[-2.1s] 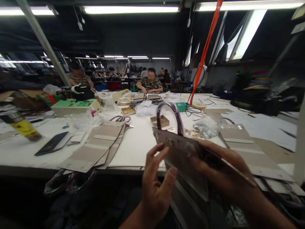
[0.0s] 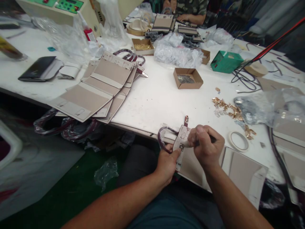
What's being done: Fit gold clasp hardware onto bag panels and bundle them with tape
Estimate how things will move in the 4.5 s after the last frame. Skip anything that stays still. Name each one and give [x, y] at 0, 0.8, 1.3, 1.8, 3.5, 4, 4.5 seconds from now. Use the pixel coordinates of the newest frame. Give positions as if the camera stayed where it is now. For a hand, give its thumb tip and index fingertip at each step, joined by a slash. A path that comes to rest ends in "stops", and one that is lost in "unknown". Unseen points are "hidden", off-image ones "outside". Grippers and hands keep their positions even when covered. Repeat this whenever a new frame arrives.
burgundy bag panel with beige backing: [217, 169] [220, 172] [224, 170] [214, 166] hidden hidden [210, 162]
metal hand tool: [200, 141] [202, 138] [195, 133] [202, 149] hidden hidden hidden
left hand: [184, 147]/[181, 149] [186, 151]/[182, 151] [178, 146]/[175, 128] [178, 136]/[181, 126] unknown
right hand: [199, 128]/[202, 143] [192, 137]/[194, 139] [192, 132]/[189, 134] [191, 138]/[187, 136] unknown

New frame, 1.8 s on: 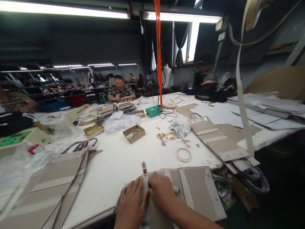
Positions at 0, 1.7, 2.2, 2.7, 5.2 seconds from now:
burgundy bag panel with beige backing: [183, 197] hidden hidden [176, 197] [148, 200]

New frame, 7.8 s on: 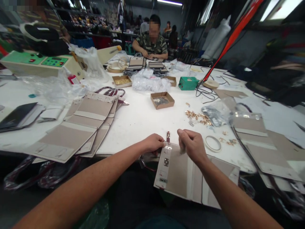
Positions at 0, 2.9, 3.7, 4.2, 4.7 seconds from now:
burgundy bag panel with beige backing: [196, 177] hidden [264, 136] stops
burgundy bag panel with beige backing: [74, 127] outside [152, 170] [148, 169] [147, 170]
metal hand tool: [185, 145] outside [210, 172] [193, 153] hidden
left hand: [168, 145]/[165, 148] outside/[126, 213] [175, 151]/[180, 144] [180, 161]/[180, 148] [179, 157]/[180, 147]
right hand: [180, 131]/[182, 144] outside/[162, 225] [198, 167]/[196, 164] [186, 153]/[184, 147] [186, 151]/[183, 147]

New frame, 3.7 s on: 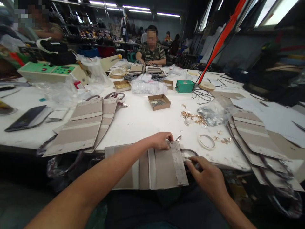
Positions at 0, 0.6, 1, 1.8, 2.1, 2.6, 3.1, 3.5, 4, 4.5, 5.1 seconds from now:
burgundy bag panel with beige backing: [145, 167] [141, 164] [142, 164] [139, 161] [140, 162] [140, 165] [139, 164] [140, 164] [141, 163] [142, 161] [139, 162]
metal hand tool: [198, 166] [184, 150] hidden hidden hidden hidden hidden hidden [195, 165] [182, 154] [199, 136]
small metal backing plate: [186, 122] [186, 122] [186, 122] [186, 121] [184, 122] [177, 159] stops
left hand: [167, 148]/[172, 142] [172, 157]/[172, 145] [170, 154]/[172, 144] [171, 156]/[171, 145] [171, 156]/[171, 144] [172, 157]/[171, 145] [172, 157]/[172, 145] [173, 157]/[172, 144] [175, 158]/[173, 145] [175, 158]/[172, 145] [173, 156]/[172, 143]
right hand: [187, 161]/[186, 159] [178, 150]/[176, 145] [177, 148]/[175, 145] [187, 124]/[188, 125] [188, 126]/[190, 127] [179, 160]/[177, 157] [178, 160]/[178, 158] [178, 159]/[178, 155] [187, 148]/[187, 151] [188, 147]/[183, 154] [188, 134]/[190, 137]

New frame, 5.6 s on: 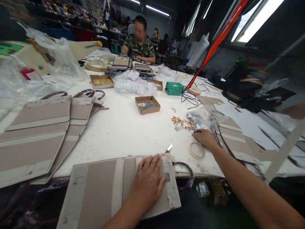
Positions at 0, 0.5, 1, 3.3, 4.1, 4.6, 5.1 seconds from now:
burgundy bag panel with beige backing: [123, 191] [125, 193] [124, 194] [130, 193] [130, 188] [129, 188] [129, 186]
metal hand tool: [198, 132] [176, 155] [178, 156] [169, 162] [179, 161] [186, 172] [184, 175]
small metal backing plate: [193, 134] [165, 162] [165, 163] [162, 162] [168, 164] stops
left hand: [165, 175]/[163, 159] [167, 178]/[165, 160] [164, 170]/[164, 162] [162, 158]/[156, 158] [161, 217]/[170, 182] [163, 218]/[174, 187] [164, 218]/[174, 186]
right hand: [194, 134]/[195, 134] [167, 161]/[171, 164] [168, 160]/[171, 164] [165, 154]/[170, 166] [178, 153]/[181, 165] [185, 159]/[187, 171] [194, 159]/[194, 171]

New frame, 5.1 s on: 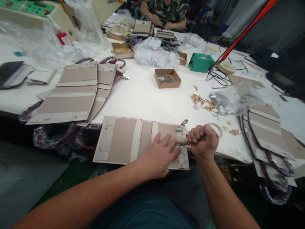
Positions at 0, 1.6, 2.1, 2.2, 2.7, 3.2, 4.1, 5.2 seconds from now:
burgundy bag panel with beige backing: [142, 141] hidden hidden hidden [142, 143] [142, 141] [143, 140] [143, 165]
metal hand tool: [194, 140] hidden hidden hidden [207, 148] [209, 145] [189, 144] [206, 202]
small metal backing plate: [180, 130] [180, 130] [180, 130] [180, 130] [180, 130] [180, 130] [180, 130] [197, 130]

